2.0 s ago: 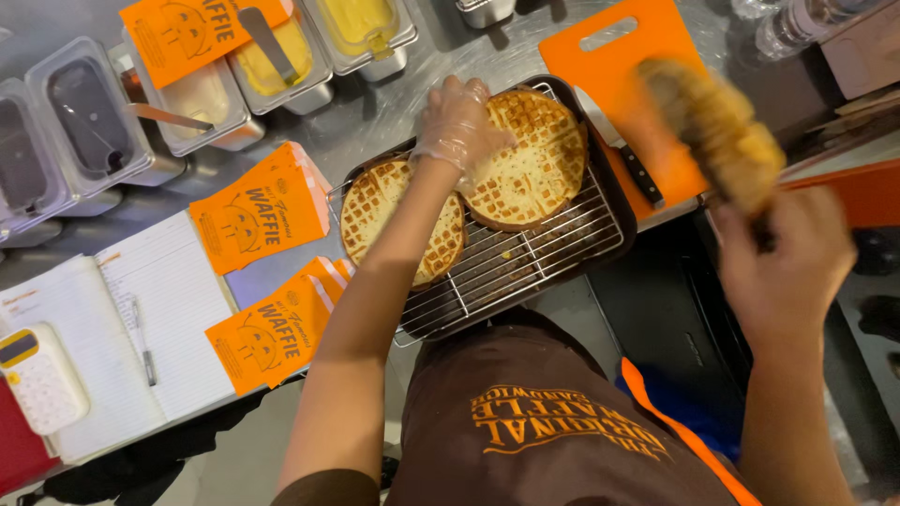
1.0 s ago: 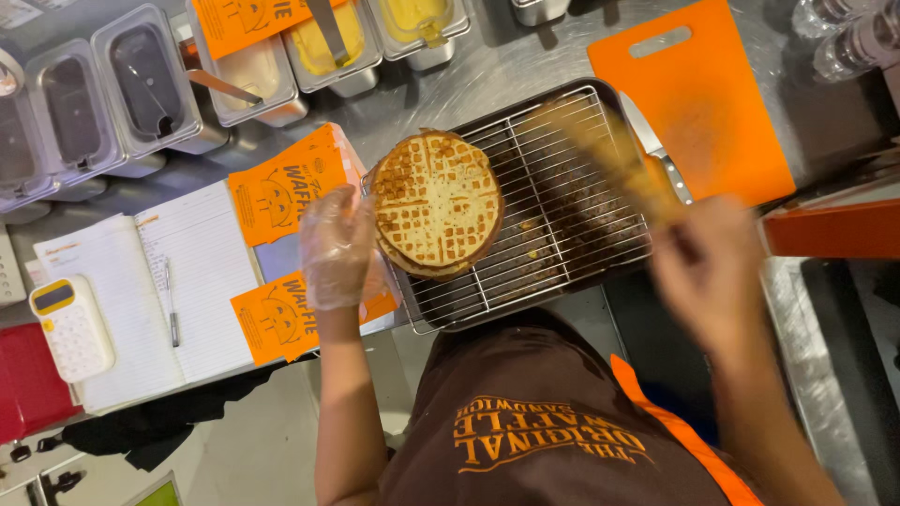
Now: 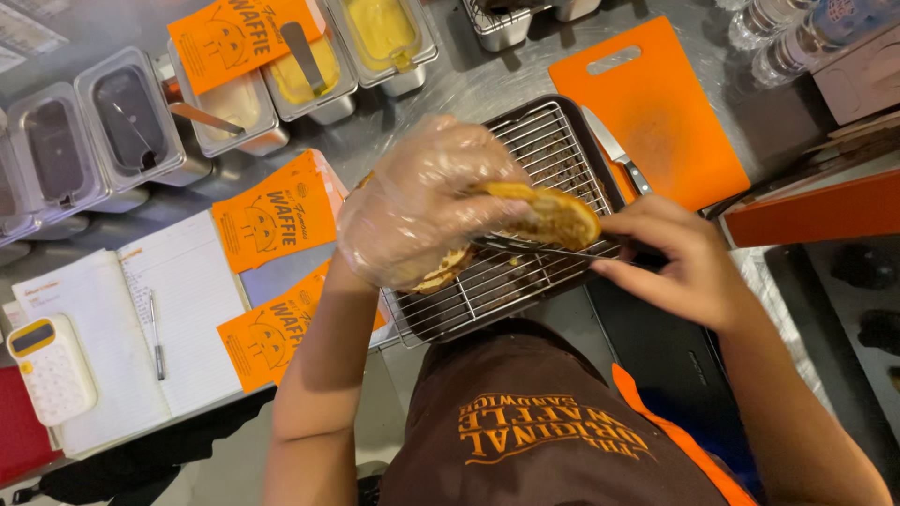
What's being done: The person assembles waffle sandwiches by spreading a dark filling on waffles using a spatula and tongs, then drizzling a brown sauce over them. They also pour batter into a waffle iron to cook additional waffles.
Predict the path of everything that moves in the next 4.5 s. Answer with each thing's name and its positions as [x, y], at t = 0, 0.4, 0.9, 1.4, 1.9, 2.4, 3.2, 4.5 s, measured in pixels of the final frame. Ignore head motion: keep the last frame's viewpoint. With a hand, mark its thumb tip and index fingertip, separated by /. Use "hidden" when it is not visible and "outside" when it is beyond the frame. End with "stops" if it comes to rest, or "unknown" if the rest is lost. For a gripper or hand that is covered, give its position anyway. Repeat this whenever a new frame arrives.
golden round waffle: [541, 214] [773, 83] [691, 117] [631, 146] [551, 195] [521, 230] [536, 189] [476, 179]
metal tongs: [562, 250] [770, 134] [704, 163] [666, 193] [587, 208] [562, 256] [566, 222] [520, 219]
black tray with wire rack: [495, 225] [495, 225] [475, 202] [465, 184] stops
left hand: [527, 210]/[522, 194] [464, 269]/[440, 222] [483, 313]/[454, 238] [432, 265]/[389, 219] [445, 231]/[412, 190] [502, 230]/[499, 208] [470, 209]/[442, 163] [399, 188]/[460, 161]
right hand: [602, 268]/[597, 228] [764, 182]/[774, 186] [713, 202]/[733, 208] [672, 211]/[690, 229] [619, 242]/[629, 235] [592, 271]/[588, 241] [566, 263]/[566, 253] [527, 255]/[532, 239]

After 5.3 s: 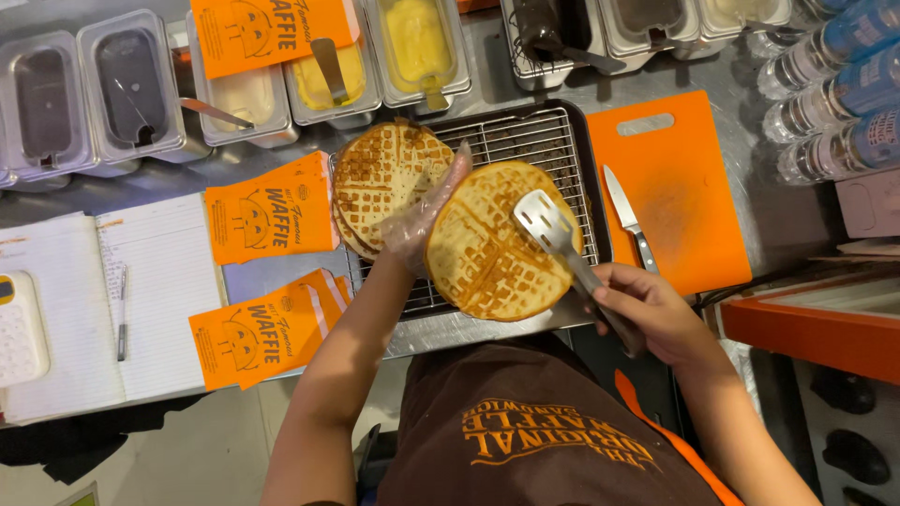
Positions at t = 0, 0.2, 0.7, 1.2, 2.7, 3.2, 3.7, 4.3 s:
golden round waffle: [503, 240] [516, 215] [528, 203] [485, 210] [508, 105] [501, 209] [475, 203] [481, 197]
metal tongs: [577, 267] [581, 253] [652, 226] hidden [648, 172] stops
chocolate-coated spatula: [579, 56] [579, 56] [579, 56] [579, 56] outside [563, 208] [548, 246] [530, 238]
left hand: [454, 168]/[476, 160] [455, 155]/[481, 162] [470, 219]/[501, 197] [498, 238]/[486, 198] [444, 88]/[501, 81] [446, 148]/[485, 175] [471, 169]/[474, 138] [474, 164]/[482, 136]
right hand: [600, 292]/[584, 291] [599, 281]/[586, 278] [641, 266]/[659, 254] [614, 102]/[640, 47] outside [608, 241]/[599, 216] [596, 291]/[600, 277] [557, 268]/[552, 251]

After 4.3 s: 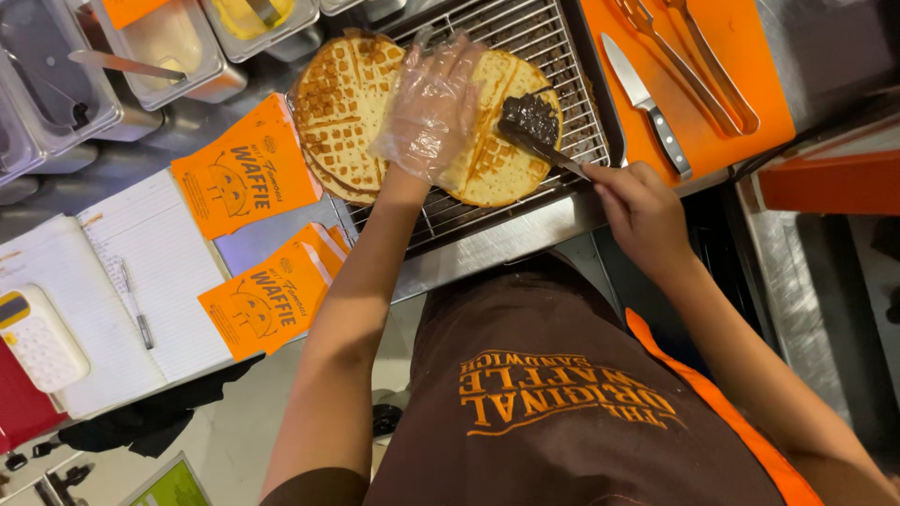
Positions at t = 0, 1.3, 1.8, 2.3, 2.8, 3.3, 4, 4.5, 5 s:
golden round waffle: [492, 128] [492, 128] [492, 128] [492, 128] [492, 128] [492, 128] [488, 121] [522, 128] [543, 127]
chocolate-coated spatula: [560, 159] [573, 137] [551, 174] [557, 173] [600, 187] [548, 194] [613, 191] [606, 188] [614, 197]
left hand: [475, 84]/[478, 45] [477, 78]/[477, 35] [473, 81]/[474, 34] [475, 81]/[477, 35] [474, 79]/[474, 37] [474, 76]/[476, 35] [466, 81]/[452, 31] [501, 97]/[502, 76] [546, 150]/[538, 85]
right hand: [600, 188]/[591, 169] [607, 168]/[592, 141] [595, 201]/[582, 176] [591, 217]/[577, 193] [632, 252]/[620, 210] [591, 243]/[571, 203] [647, 247]/[637, 209] [644, 244]/[634, 207] [653, 253]/[644, 215]

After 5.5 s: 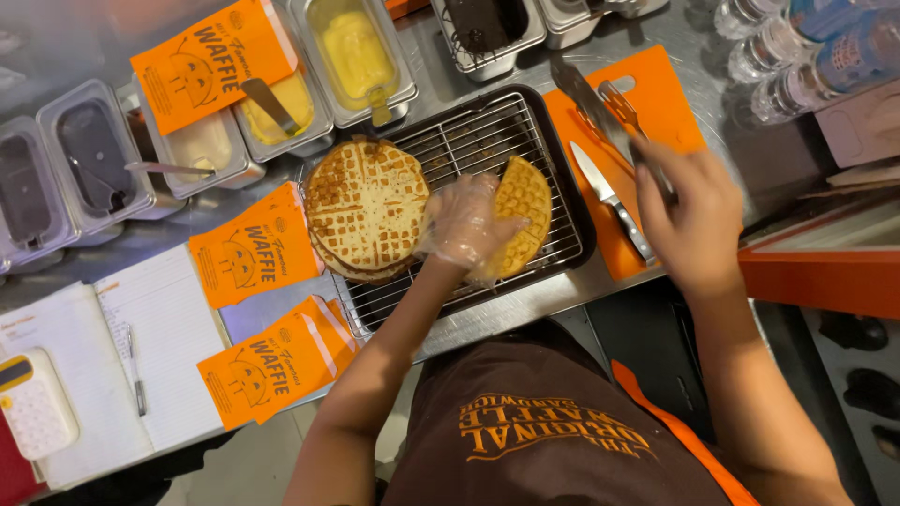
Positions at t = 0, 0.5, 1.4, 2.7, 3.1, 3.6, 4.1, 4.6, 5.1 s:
golden round waffle: [517, 218] [512, 119] [438, 158] stops
round waffle with browned edges: [368, 204] [368, 204] [382, 234] [539, 253] [435, 221] [435, 219] [426, 226] [401, 211] [387, 219]
metal tongs: [626, 115] [626, 115] [564, 225] [530, 339] [560, 322] [570, 254] [535, 308] [510, 262] [526, 220]
chocolate-coated spatula: [607, 124] [524, 24] [521, 48] hidden hidden hidden hidden hidden hidden
left hand: [527, 225]/[496, 185] [495, 126]/[500, 95] [370, 199]/[369, 175] [394, 264]/[386, 212] [421, 190]/[416, 156] [459, 195]/[430, 139] [409, 184]/[418, 154] [390, 161]/[401, 152] [378, 174]/[385, 154]
right hand: [641, 172]/[640, 145] [600, 31]/[607, 11] [616, 240]/[624, 207] [594, 325]/[604, 318] [587, 325]/[599, 301] [601, 255]/[606, 237] [579, 302]/[570, 274] [560, 247]/[555, 227] [571, 226]/[574, 205]

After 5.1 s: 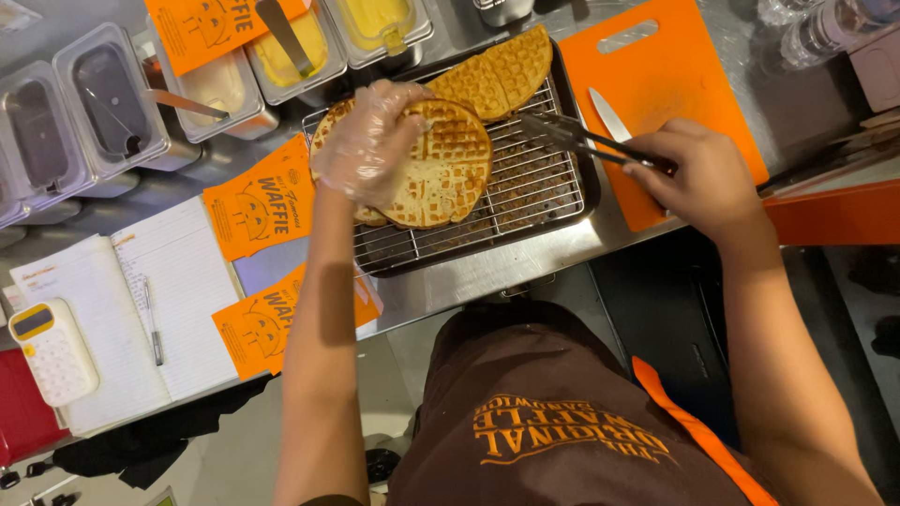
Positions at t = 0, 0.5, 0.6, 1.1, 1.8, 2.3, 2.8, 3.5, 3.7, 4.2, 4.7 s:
round waffle with browned edges: [429, 163] [445, 192] [446, 186] [446, 185] [414, 182] [435, 194] [434, 192] [434, 191] [438, 192] [468, 195] [563, 154]
metal tongs: [598, 145] [587, 233] [574, 236] [593, 191] [578, 250] [560, 194] [554, 253] [541, 230] [537, 234] [505, 236] [587, 224]
left hand: [418, 118]/[425, 98] [473, 147]/[480, 119] [468, 155]/[461, 118] [429, 160]/[389, 127] [433, 138]/[449, 131] [456, 169]/[444, 128] [458, 172]/[446, 129] [469, 180]/[462, 138] [487, 193]/[505, 156] [513, 177]/[507, 167] [283, 166]/[299, 146]
right hand: [620, 175]/[623, 153] [618, 249]/[614, 221] [610, 247]/[602, 222] [629, 213]/[629, 191] [618, 268]/[603, 235] [597, 207]/[589, 186] [590, 271]/[588, 246] [558, 257]/[567, 237] [557, 262]/[567, 243] [531, 245]/[544, 220] [624, 233]/[624, 220]

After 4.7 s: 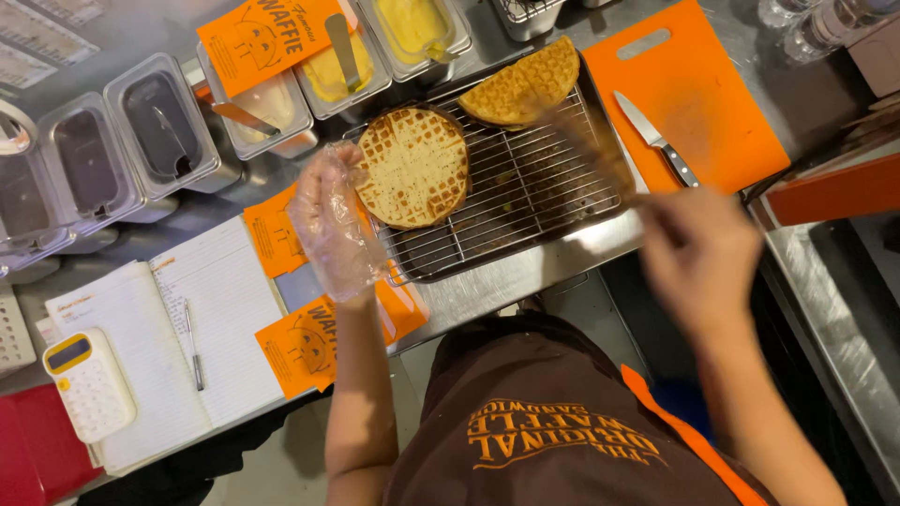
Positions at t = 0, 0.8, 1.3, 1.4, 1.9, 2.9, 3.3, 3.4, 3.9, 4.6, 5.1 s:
round waffle with browned edges: [588, 148] [508, 204] [500, 202] [498, 196] [519, 180] [538, 37] [530, 17] [528, 15] [519, 137] [513, 161] [513, 161]
metal tongs: [626, 194] [550, 212] [727, 88] [724, 73] [740, 66] stops
chocolate-coated spatula: hidden outside outside outside outside outside outside outside [605, 131] [585, 177] [584, 160]
left hand: [331, 166]/[344, 149] [478, 193]/[518, 181] [455, 200]/[490, 178] [458, 201]/[490, 177] [474, 184]/[511, 157] [472, 32]/[532, 8] outside outside [456, 104]/[499, 119] [491, 141]/[486, 104] [488, 142]/[484, 104]
right hand: [650, 219]/[650, 205] [572, 244]/[586, 223] [731, 127]/[755, 109] [717, 104]/[756, 65] outside outside outside outside [694, 155]/[681, 128] [617, 203]/[617, 184] [619, 173]/[616, 158]

